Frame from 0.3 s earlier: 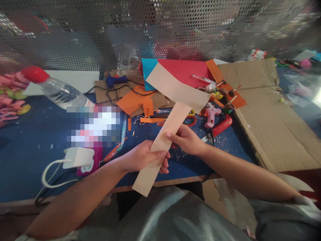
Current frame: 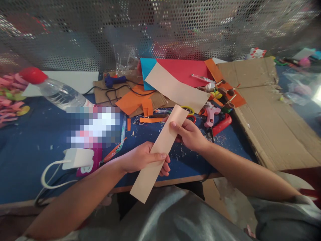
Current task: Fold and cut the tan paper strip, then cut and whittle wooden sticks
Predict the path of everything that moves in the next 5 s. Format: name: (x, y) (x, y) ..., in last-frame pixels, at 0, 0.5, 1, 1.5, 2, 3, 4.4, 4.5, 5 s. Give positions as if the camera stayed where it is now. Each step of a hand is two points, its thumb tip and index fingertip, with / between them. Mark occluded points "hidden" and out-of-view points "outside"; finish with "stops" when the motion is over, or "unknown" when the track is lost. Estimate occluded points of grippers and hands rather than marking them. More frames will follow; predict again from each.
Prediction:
tan paper strip: (160, 151) (159, 156) (159, 155) (159, 155) (159, 155) (159, 157) (168, 132) (170, 128) (158, 122)
left hand: (172, 155)/(168, 163) (173, 155)/(168, 164) (173, 155)/(168, 163) (173, 156)/(169, 164) (173, 156)/(168, 165) (173, 157)/(168, 165) (168, 147)/(163, 136) (169, 153)/(161, 129) (158, 151)/(165, 139)
right hand: (170, 121)/(163, 125) (167, 124)/(162, 129) (168, 124)/(162, 129) (169, 124)/(169, 133) (169, 125)/(168, 131) (167, 126)/(167, 131) (176, 118)/(183, 130) (178, 116)/(185, 129) (165, 132)/(168, 134)

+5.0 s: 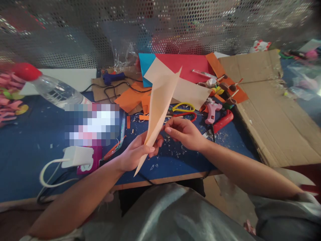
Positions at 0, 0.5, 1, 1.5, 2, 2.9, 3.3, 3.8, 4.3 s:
tan paper strip: (157, 119) (163, 131) (165, 129) (165, 135) (167, 144) (160, 139) (160, 142) (161, 143) (203, 139)
left hand: (157, 148)/(165, 137) (164, 153)/(174, 152) (166, 143)/(170, 147) (169, 147)/(171, 151) (171, 153)/(171, 158) (170, 152)/(160, 145) (170, 157)/(165, 147) (169, 153)/(172, 153) (156, 135)/(168, 130)
right hand: (165, 129)/(168, 132) (164, 135)/(161, 134) (162, 136)/(162, 134) (164, 130)/(165, 131) (167, 130)/(169, 128) (170, 142)/(167, 116) (167, 129)/(166, 117) (171, 117)/(173, 114) (188, 103)/(184, 97)

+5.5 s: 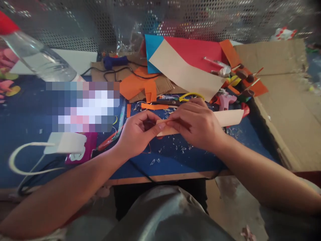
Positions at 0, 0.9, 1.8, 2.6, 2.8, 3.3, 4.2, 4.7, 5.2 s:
tan paper strip: (202, 123) (201, 127) (199, 129) (203, 130) (204, 130) (204, 130) (208, 127) (210, 126) (211, 122)
left hand: (172, 128)/(161, 126) (170, 124)/(161, 129) (174, 125)/(161, 131) (175, 132)/(160, 141) (175, 133)/(162, 141) (175, 132)/(163, 141) (175, 138)/(164, 146) (172, 139)/(165, 146) (171, 138)/(170, 142)
right hand: (167, 122)/(171, 124) (170, 121)/(170, 124) (169, 122)/(170, 128) (168, 125)/(168, 128) (168, 125)/(168, 128) (167, 125)/(168, 127) (166, 128)/(167, 131) (166, 126)/(167, 129) (166, 125)/(167, 128)

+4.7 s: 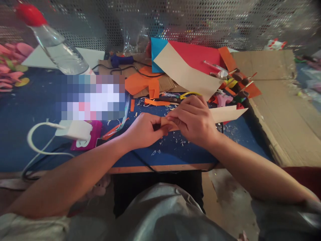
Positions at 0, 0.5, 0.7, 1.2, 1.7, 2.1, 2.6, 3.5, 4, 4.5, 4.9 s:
tan paper strip: (208, 117) (209, 113) (210, 111) (212, 110) (211, 114) (209, 114) (209, 115) (210, 110) (207, 107) stops
left hand: (172, 129)/(166, 136) (172, 129)/(170, 134) (171, 129)/(169, 134) (172, 126)/(165, 134) (171, 119)/(162, 131) (169, 119)/(164, 130) (170, 120)/(164, 130) (170, 126)/(160, 132) (172, 128)/(167, 132) (172, 127)/(171, 129) (173, 124)/(163, 133)

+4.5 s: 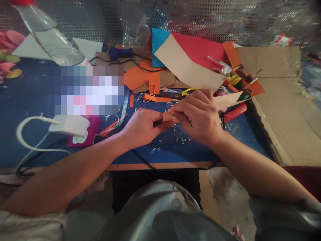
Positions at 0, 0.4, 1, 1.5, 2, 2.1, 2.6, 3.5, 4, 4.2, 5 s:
tan paper strip: (211, 105) (210, 104) (216, 77) (235, 80) (220, 56) (218, 49) (194, 29) (219, 37) (218, 36) (217, 37) (211, 38)
left hand: (172, 123)/(172, 126) (174, 121)/(163, 130) (170, 102)/(160, 115) (175, 118)/(168, 127) (173, 133)/(168, 138) (175, 131)/(169, 136) (173, 121)/(167, 126) (170, 124)/(164, 128) (172, 126)/(162, 131) (172, 129)/(161, 133) (178, 126)/(169, 136)
right hand: (170, 110)/(170, 113) (169, 111)/(169, 114) (174, 134)/(174, 130) (180, 106)/(180, 102) (171, 117)/(174, 113) (170, 118)/(171, 115) (166, 119)/(168, 115) (165, 121)/(165, 114) (165, 119)/(165, 111) (165, 118)/(166, 111) (166, 121)/(166, 118)

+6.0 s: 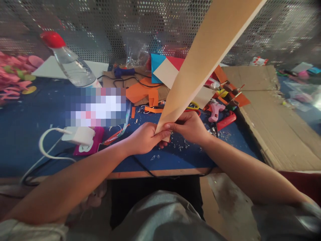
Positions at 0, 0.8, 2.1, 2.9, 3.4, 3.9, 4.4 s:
tan paper strip: (198, 67) (199, 77) (193, 95) (184, 106) (180, 123) (179, 123) (170, 111)
left hand: (173, 132)/(167, 143) (174, 139)/(168, 150) (176, 149)/(165, 161) (176, 142)/(174, 145) (175, 140)/(172, 149) (179, 139)/(175, 147) (175, 126)/(171, 137)
right hand: (164, 129)/(166, 129) (165, 123)/(167, 120) (173, 110)/(176, 112) (169, 117)/(172, 116) (171, 126)/(170, 117) (169, 126)/(168, 119) (165, 131)/(166, 127)

